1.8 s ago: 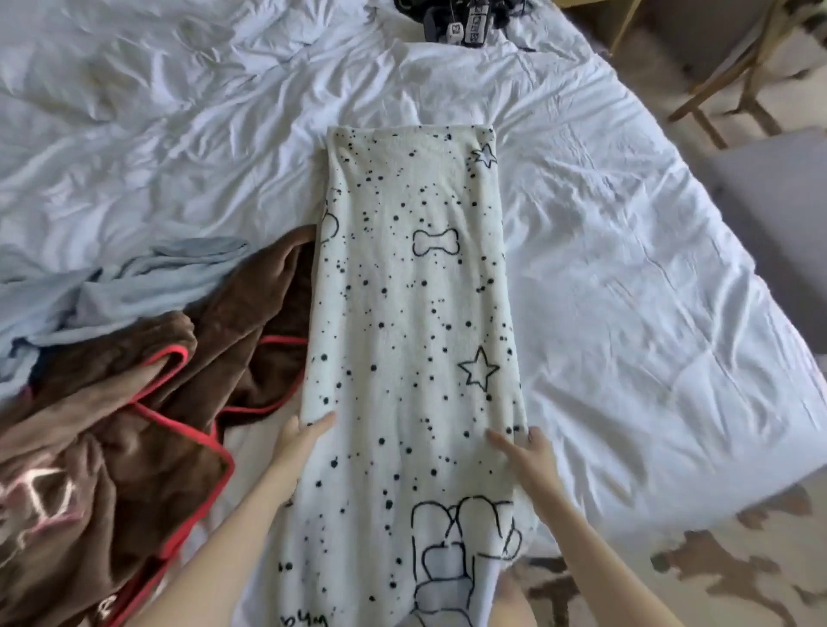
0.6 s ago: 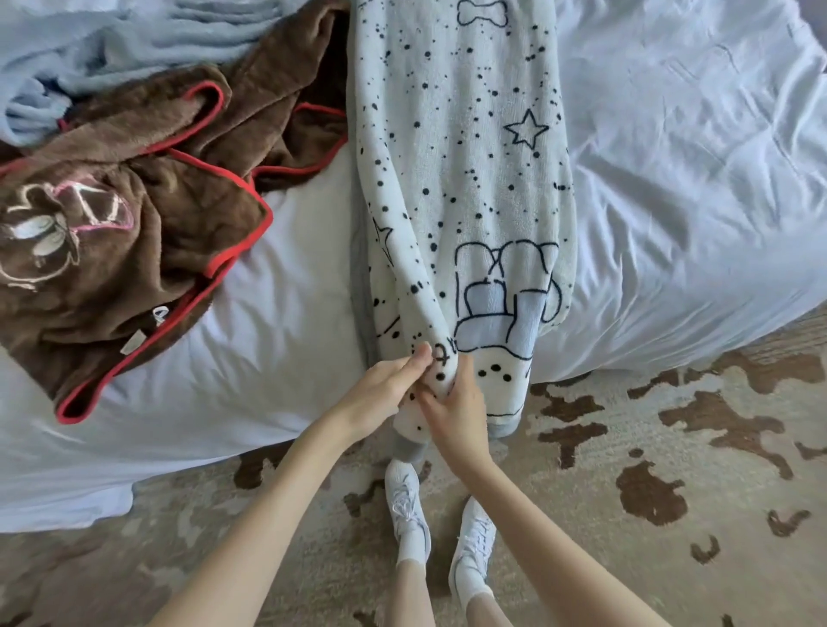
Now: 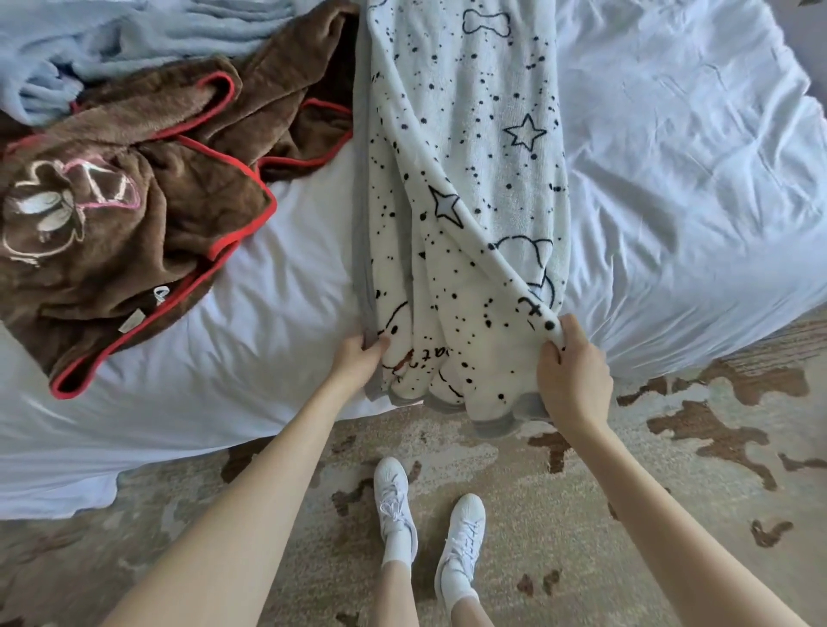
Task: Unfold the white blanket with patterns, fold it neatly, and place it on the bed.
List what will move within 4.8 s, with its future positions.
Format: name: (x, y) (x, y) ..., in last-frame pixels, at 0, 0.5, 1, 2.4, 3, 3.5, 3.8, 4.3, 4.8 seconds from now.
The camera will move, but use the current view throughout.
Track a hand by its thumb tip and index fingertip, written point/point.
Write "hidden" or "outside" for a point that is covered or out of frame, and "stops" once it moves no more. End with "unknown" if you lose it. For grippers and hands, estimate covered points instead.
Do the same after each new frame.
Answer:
left hand: (386, 335)/(385, 336) (363, 371)/(356, 365) (401, 321)/(403, 303) (447, 375)/(474, 356) (459, 340)/(468, 334) (416, 291)/(407, 326) (400, 354)/(380, 325) (392, 362)/(387, 368) (381, 367)/(348, 352)
right hand: (559, 345)/(554, 342) (515, 343)/(536, 341) (552, 362)/(553, 318) (496, 348)/(502, 337) (624, 289)/(643, 259) (595, 308)/(611, 277) (481, 348)/(489, 316) (447, 408)/(423, 384) (515, 370)/(540, 348)

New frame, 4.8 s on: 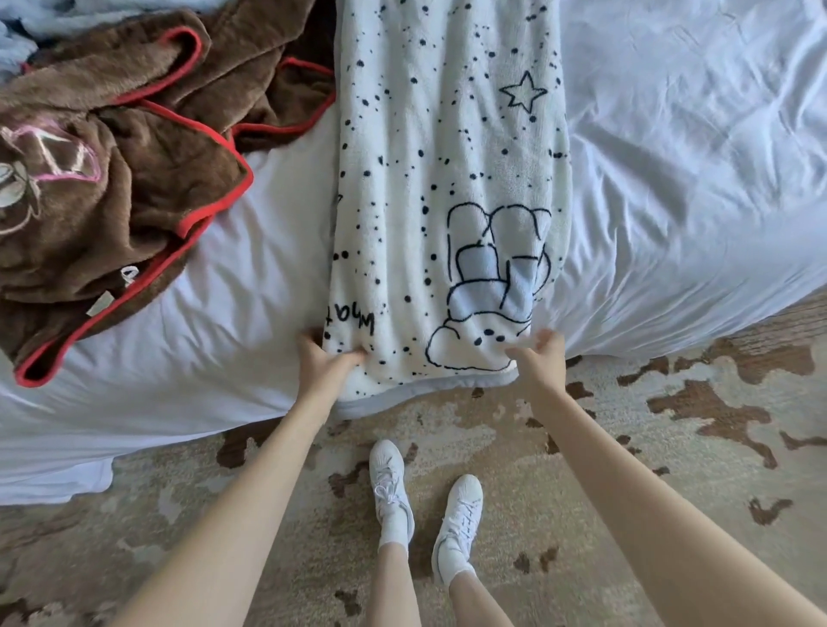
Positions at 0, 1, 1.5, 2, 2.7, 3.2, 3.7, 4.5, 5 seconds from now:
white patterned blanket: (452, 142) (473, 166) (495, 167) (500, 175) (508, 200) (544, 200) (527, 209) (522, 115) (484, 74)
left hand: (369, 349)/(334, 334) (397, 402)/(402, 411) (385, 394)/(384, 402) (358, 392)/(349, 396) (391, 394)/(419, 408) (330, 379)/(306, 350) (362, 429)/(356, 404) (320, 285)/(320, 295) (345, 162)/(335, 159)
right hand: (511, 352)/(538, 328) (591, 397)/(587, 361) (685, 421)/(684, 394) (671, 447)/(673, 419) (542, 443)/(564, 385) (679, 419)/(717, 416) (684, 470)/(691, 449) (759, 346)/(735, 309) (607, 153)/(604, 123)

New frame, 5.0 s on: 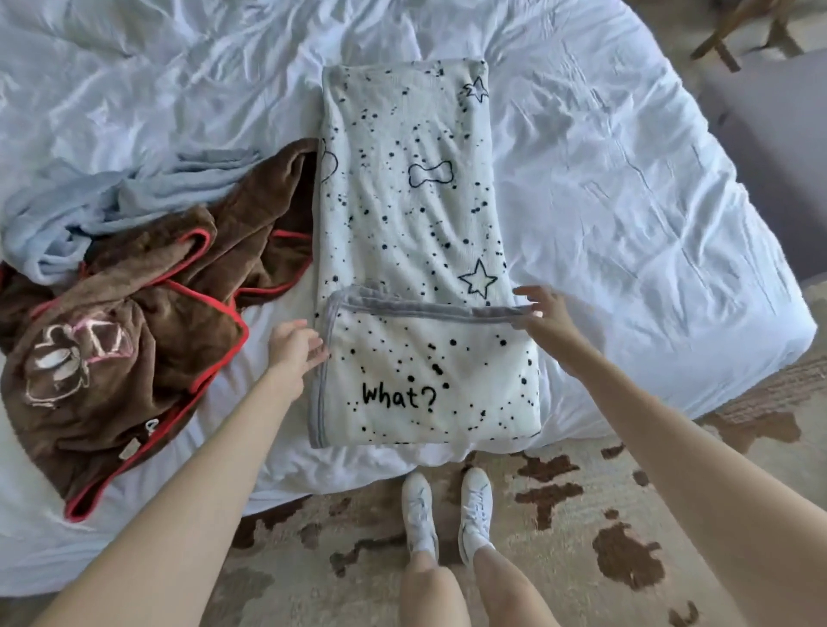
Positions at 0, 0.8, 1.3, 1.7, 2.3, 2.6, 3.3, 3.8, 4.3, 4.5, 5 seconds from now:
white patterned blanket: (416, 265) (414, 272) (420, 270) (416, 232) (414, 213) (417, 216) (413, 237) (414, 188) (422, 175) (424, 195) (424, 211)
left hand: (313, 336)/(308, 327) (308, 317)/(297, 327) (326, 347)/(326, 361) (301, 281)/(292, 273) (323, 202)/(308, 219) (332, 210)/(323, 216) (335, 220)/(335, 239) (291, 100)/(308, 125) (376, 36)/(379, 15) (390, 85)/(395, 61) (362, 109)/(349, 89)
right hand: (516, 323)/(515, 294) (497, 293)/(516, 277) (499, 371)/(502, 374) (525, 240)/(521, 245) (469, 199)/(491, 206) (485, 214)/(493, 221) (499, 221)/(499, 237) (506, 82)/(499, 105) (442, 55)/(452, 42) (415, 76)/(415, 56) (446, 99)/(458, 73)

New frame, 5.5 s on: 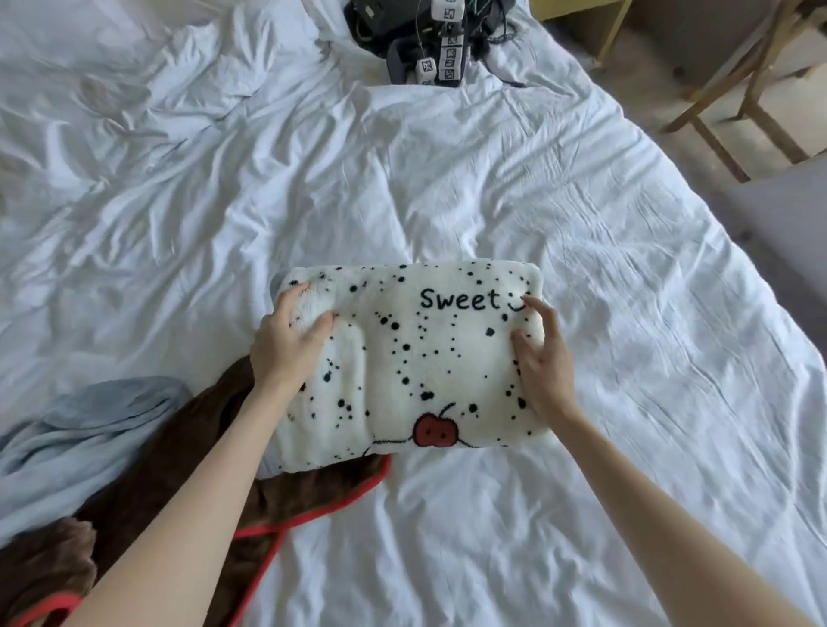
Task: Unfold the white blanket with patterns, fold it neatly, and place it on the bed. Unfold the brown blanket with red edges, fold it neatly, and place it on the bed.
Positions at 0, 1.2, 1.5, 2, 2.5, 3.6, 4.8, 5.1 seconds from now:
white patterned blanket: (410, 362) (644, 431) (599, 415) stops
brown blanket with red edges: (162, 485) (162, 485) (162, 485) outside outside outside (40, 592) outside
left hand: (331, 309)/(308, 281) (291, 498)/(299, 473) (225, 594)/(206, 562) outside (250, 528)/(261, 540) unknown
right hand: (520, 332)/(521, 300) (482, 444)/(478, 396) (319, 531)/(303, 493) (321, 505)/(315, 500) (311, 557)/(287, 502) unknown

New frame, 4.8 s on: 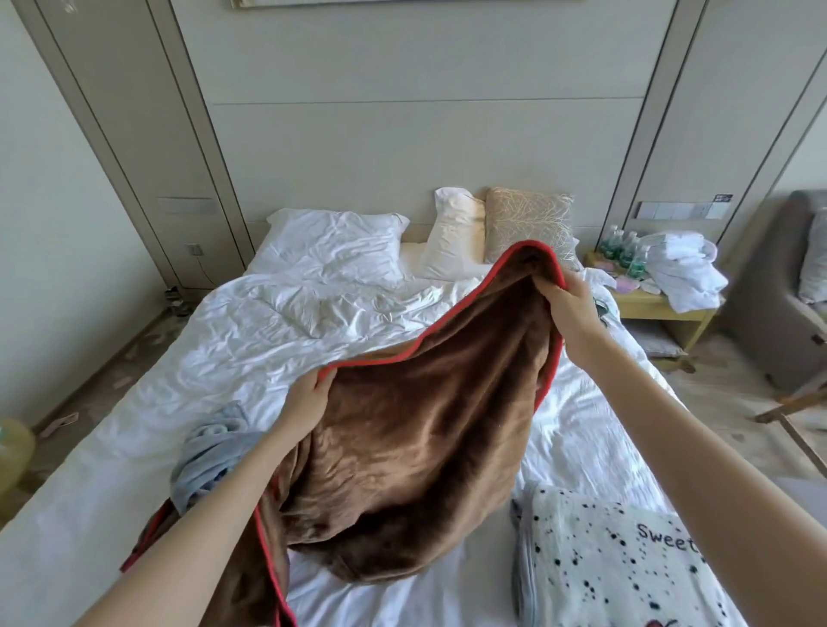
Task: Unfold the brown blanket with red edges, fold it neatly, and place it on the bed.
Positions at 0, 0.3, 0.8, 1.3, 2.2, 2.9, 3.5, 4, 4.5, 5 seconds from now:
brown blanket with red edges: (401, 452) (400, 430) (402, 418) (418, 413) (399, 407) (415, 407) (396, 446) (433, 419) (427, 420) (430, 439)
left hand: (332, 367)/(337, 367) (359, 292)/(380, 288) (448, 249)/(444, 256) (373, 368)/(359, 379) (412, 307)/(391, 301) (292, 363)/(301, 366) (381, 299)/(399, 296) (305, 382)/(303, 380) (293, 371)/(285, 400) (297, 381)/(318, 354)
right hand: (533, 281)/(525, 276) (561, 306)/(558, 317) (449, 272)/(458, 280) (555, 237)/(546, 228) (488, 264)/(477, 255) (552, 251)/(544, 248) (449, 291)/(453, 305) (530, 248)/(543, 266) (552, 265)/(565, 280) (516, 289)/(522, 294)

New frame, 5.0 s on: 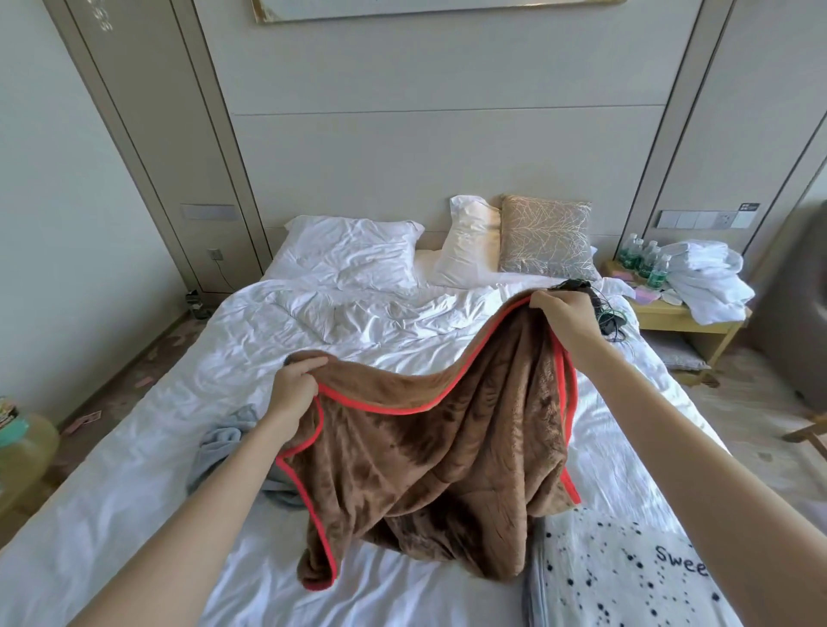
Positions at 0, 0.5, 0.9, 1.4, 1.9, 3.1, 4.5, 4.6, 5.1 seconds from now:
brown blanket with red edges: (439, 452) (427, 481) (424, 489) (421, 501) (423, 487) (424, 490) (454, 370) (462, 388) (496, 434)
left hand: (309, 389)/(330, 362) (408, 342)/(430, 316) (381, 356)/(393, 337) (413, 346)/(419, 354) (397, 315)/(398, 323) (422, 344)/(412, 339) (343, 356)/(331, 365) (367, 360)/(377, 367) (492, 332)/(487, 327)
right hand: (530, 302)/(536, 307) (454, 346)/(438, 315) (442, 354)/(467, 349) (455, 345)/(419, 335) (430, 320)/(447, 320) (412, 303)/(418, 305) (608, 97)/(604, 101) (561, 130)/(560, 136) (553, 243)/(537, 239)

